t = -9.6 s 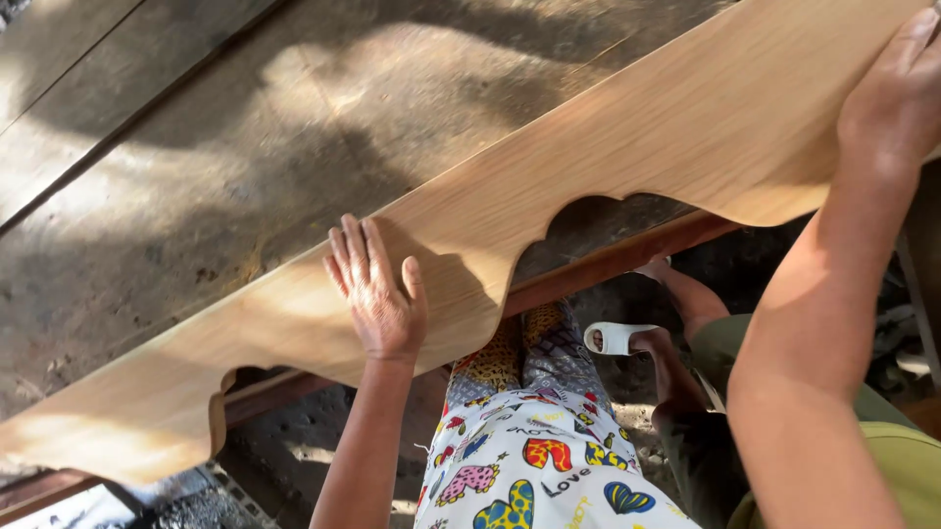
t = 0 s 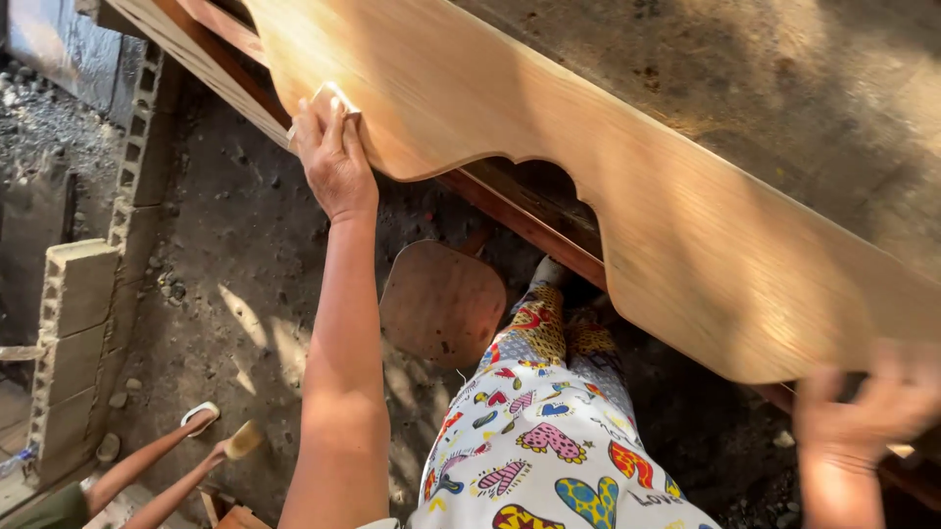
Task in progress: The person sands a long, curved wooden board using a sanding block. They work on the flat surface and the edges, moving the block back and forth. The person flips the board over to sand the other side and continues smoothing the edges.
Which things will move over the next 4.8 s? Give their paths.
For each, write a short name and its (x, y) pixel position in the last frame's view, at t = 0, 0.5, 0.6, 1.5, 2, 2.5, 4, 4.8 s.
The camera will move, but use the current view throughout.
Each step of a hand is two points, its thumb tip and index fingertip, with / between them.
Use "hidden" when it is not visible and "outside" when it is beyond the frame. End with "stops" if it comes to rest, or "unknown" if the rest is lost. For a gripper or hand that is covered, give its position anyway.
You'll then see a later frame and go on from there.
long curved wooden board: (720, 242) (720, 242) (720, 242) (734, 262) (779, 263) (871, 202) (881, 202) (858, 208)
folded sandpaper block: (326, 112) (350, 169) (367, 193) (488, 188) (616, 159) (667, 106) outside outside
left hand: (347, 124)/(338, 102) (352, 190)/(343, 172) (362, 209)/(353, 198) (481, 216)/(482, 190) (616, 192)/(634, 158) (695, 143)/(722, 110) outside outside
right hand: (833, 358)/(882, 344) (691, 346)/(728, 315) (702, 345)/(725, 313) (731, 380)/(745, 317) (843, 370)/(853, 324) (920, 273)/outside outside outside

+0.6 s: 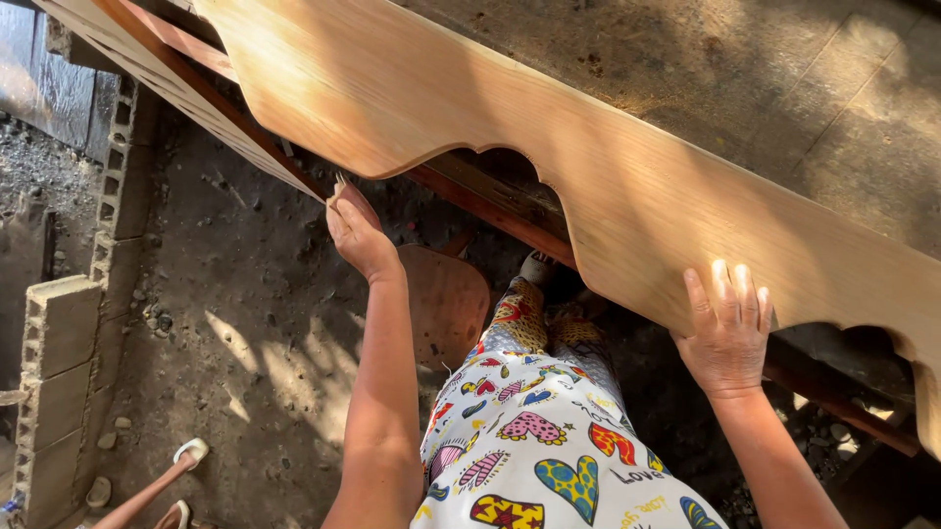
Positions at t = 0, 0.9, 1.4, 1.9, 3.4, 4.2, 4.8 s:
long curved wooden board: (676, 217) (695, 224) (731, 215) (805, 149) (816, 149) (800, 159) (814, 136)
folded sandpaper block: (344, 191) (456, 170) (566, 122) (609, 72) (918, 129) outside outside
left hand: (340, 206)/(331, 197) (452, 198)/(452, 172) (571, 154)/(582, 119) (638, 104)/(658, 71) (886, 194)/outside outside (894, 203)/outside
right hand: (675, 308)/(692, 273) (705, 339)/(709, 273) (798, 307)/(800, 260) (852, 207)/outside outside outside outside

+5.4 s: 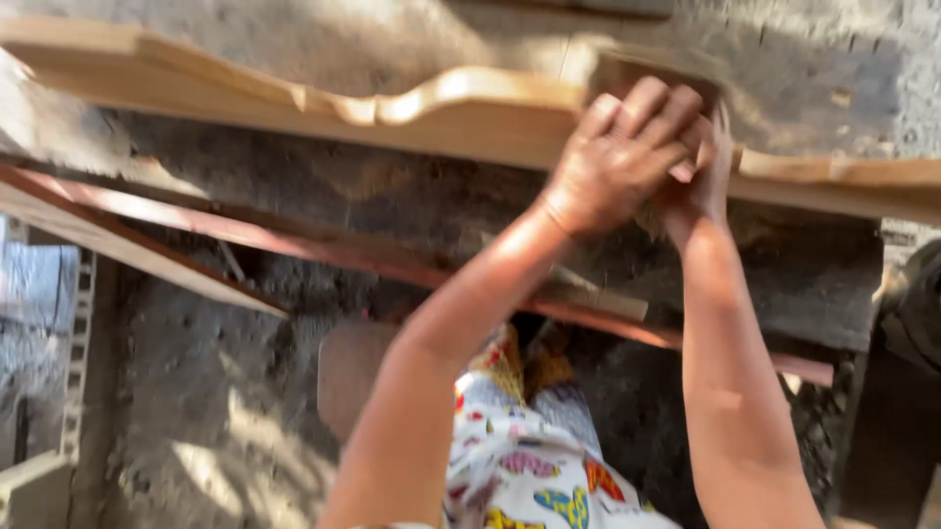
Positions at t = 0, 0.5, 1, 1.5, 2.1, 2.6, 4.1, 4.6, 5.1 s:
long curved wooden board: (544, 121) (568, 126) (573, 129) (554, 120) (553, 116) (562, 121) (549, 121) (563, 110) (566, 114)
folded sandpaper block: (656, 91) (495, 83) (520, 81) (592, 96) (707, 82) (685, 116) (607, 91) (765, 134) (708, 119)
left hand: (699, 154)/(689, 145) (535, 133)/(550, 104) (556, 129)/(567, 94) (662, 116)/(649, 84) (544, 54)/(506, 78) (541, 58)/(501, 98) (523, 70)/(499, 103) (524, 59)/(503, 96) (520, 62)/(500, 101)
right hand: (689, 120)/(692, 141) (627, 153)/(678, 123) (621, 151)/(677, 128) (603, 147)/(708, 39) (682, 91)/(695, 98) (669, 132)/(703, 82) (599, 139)/(634, 97) (744, 154)/(771, 118) (691, 128)/(704, 92)

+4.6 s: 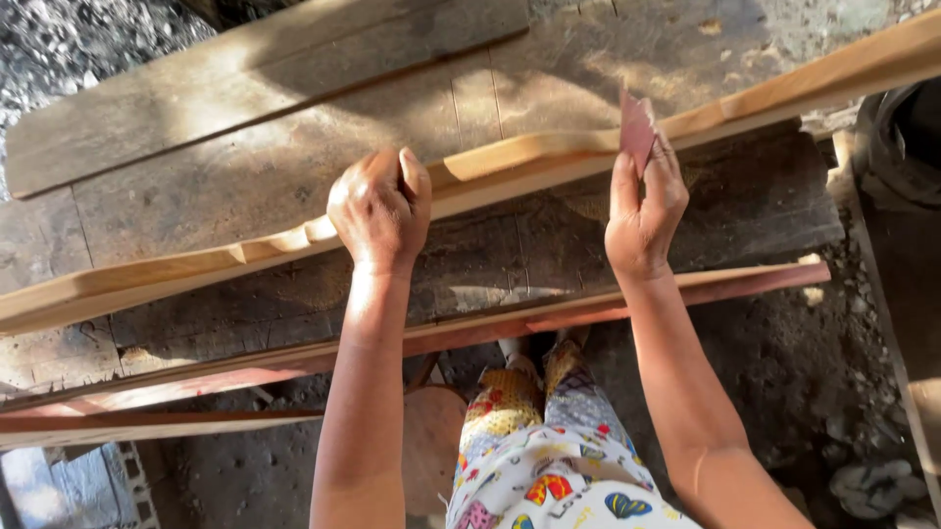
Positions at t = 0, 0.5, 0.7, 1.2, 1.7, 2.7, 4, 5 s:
long curved wooden board: (459, 179) (462, 182) (464, 183) (458, 181) (464, 179) (466, 178) (478, 179) (469, 177)
folded sandpaper block: (635, 129) (581, 137) (551, 133) (515, 136) (556, 120) (625, 127) (670, 118) (729, 150)
right hand: (627, 152)/(634, 114) (571, 151)/(567, 116) (548, 172)/(539, 138) (511, 172)/(498, 141) (557, 145)/(541, 123) (593, 169)/(604, 136) (651, 149)/(657, 118) (719, 175)/(732, 125)

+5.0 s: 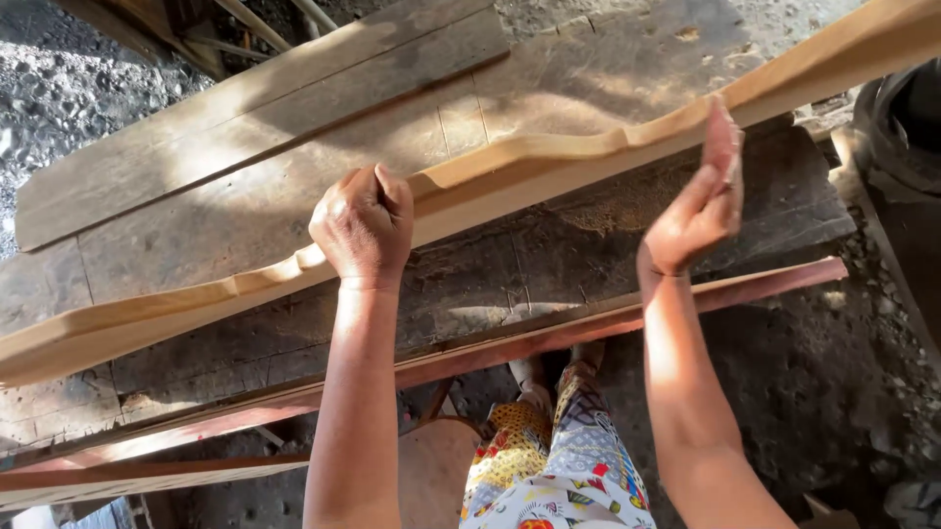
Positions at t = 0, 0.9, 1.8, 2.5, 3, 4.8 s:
long curved wooden board: (456, 194) (459, 181) (435, 210) (447, 203) (463, 203) (441, 192)
folded sandpaper block: (720, 144) (553, 115) (421, 194) (409, 180) (400, 195) (531, 130)
left hand: (381, 171)/(385, 208) (373, 156)/(373, 195) (352, 169)/(381, 174) (386, 174)/(379, 189) (373, 189)/(350, 142) (596, 141)/(570, 104)
right hand: (713, 170)/(720, 119) (546, 157)/(542, 130) (426, 220)/(404, 201) (511, 205)/(531, 107) (540, 193)/(572, 155) (536, 178)/(568, 136)

